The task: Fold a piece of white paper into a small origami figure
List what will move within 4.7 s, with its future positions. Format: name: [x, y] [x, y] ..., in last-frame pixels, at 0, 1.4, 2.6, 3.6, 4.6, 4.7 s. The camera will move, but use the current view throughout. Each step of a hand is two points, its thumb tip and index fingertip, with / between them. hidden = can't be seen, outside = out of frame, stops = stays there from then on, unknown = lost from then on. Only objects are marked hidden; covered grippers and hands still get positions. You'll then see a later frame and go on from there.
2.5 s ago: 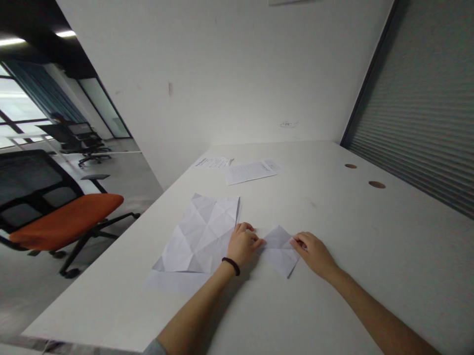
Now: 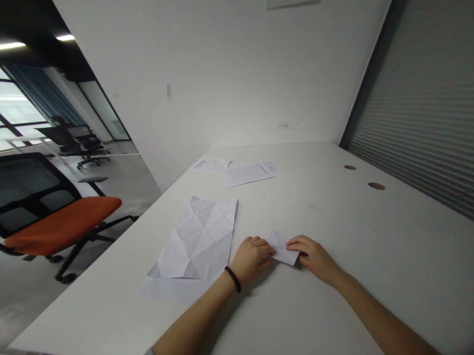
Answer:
left hand: [274, 259]/[277, 255] [275, 264]/[276, 240] [275, 256]/[284, 234] [272, 254]/[284, 248] [277, 263]/[279, 254] [277, 262]/[278, 255]
right hand: [297, 253]/[285, 252] [284, 262]/[276, 240] [291, 247]/[279, 234] [296, 253]/[278, 245] [293, 264]/[285, 254] [291, 263]/[285, 257]

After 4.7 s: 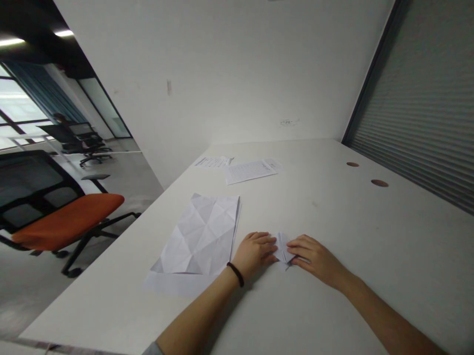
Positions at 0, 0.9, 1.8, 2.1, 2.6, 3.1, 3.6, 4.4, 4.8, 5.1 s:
small folded white origami paper: [284, 250] [284, 251] [284, 252] [285, 251] [290, 243] [281, 242] [280, 244] [283, 247] [280, 246] [287, 252]
left hand: [278, 259]/[279, 252] [270, 244]/[272, 244] [276, 248]/[280, 250] [274, 248]/[282, 243] [280, 252]/[282, 240] [277, 251]/[281, 242] [276, 259]/[280, 249] [275, 252]/[282, 248] [276, 248]/[276, 239] [280, 253]/[283, 241]
right hand: [292, 260]/[286, 254] [292, 243]/[290, 244] [289, 251]/[284, 241] [288, 251]/[287, 241] [289, 246]/[291, 228] [293, 251]/[278, 245] [294, 252]/[282, 246] [284, 254]/[282, 249] [287, 248]/[283, 248] [290, 248]/[280, 241]

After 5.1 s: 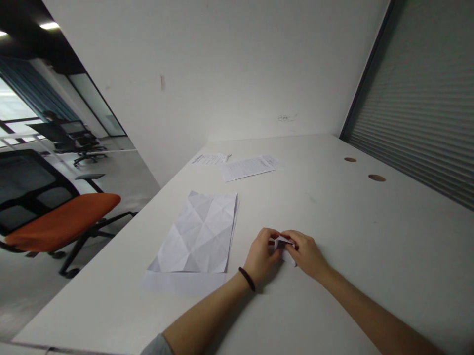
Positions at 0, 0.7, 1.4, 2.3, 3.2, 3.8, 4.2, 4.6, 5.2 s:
left hand: [278, 249]/[281, 238] [278, 258]/[285, 249] [275, 257]/[281, 252] [276, 258]/[277, 254] [276, 261]/[278, 235] [273, 257]/[277, 247] [276, 251]/[278, 250] [272, 242]/[275, 245] [273, 244]/[276, 245]
right hand: [288, 244]/[279, 238] [290, 254]/[278, 250] [289, 257]/[284, 251] [287, 262]/[285, 254] [287, 259]/[279, 238] [286, 260]/[280, 247] [286, 253]/[286, 256] [286, 243]/[286, 246] [282, 241]/[287, 252]

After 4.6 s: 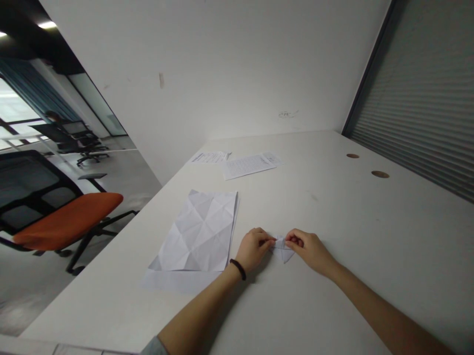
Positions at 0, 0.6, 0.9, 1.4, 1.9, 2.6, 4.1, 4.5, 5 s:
left hand: [273, 241]/[276, 243] [274, 242]/[277, 243] [273, 241]/[275, 242] [273, 243]/[274, 250] [276, 256]/[276, 252] [274, 251]/[273, 247] stops

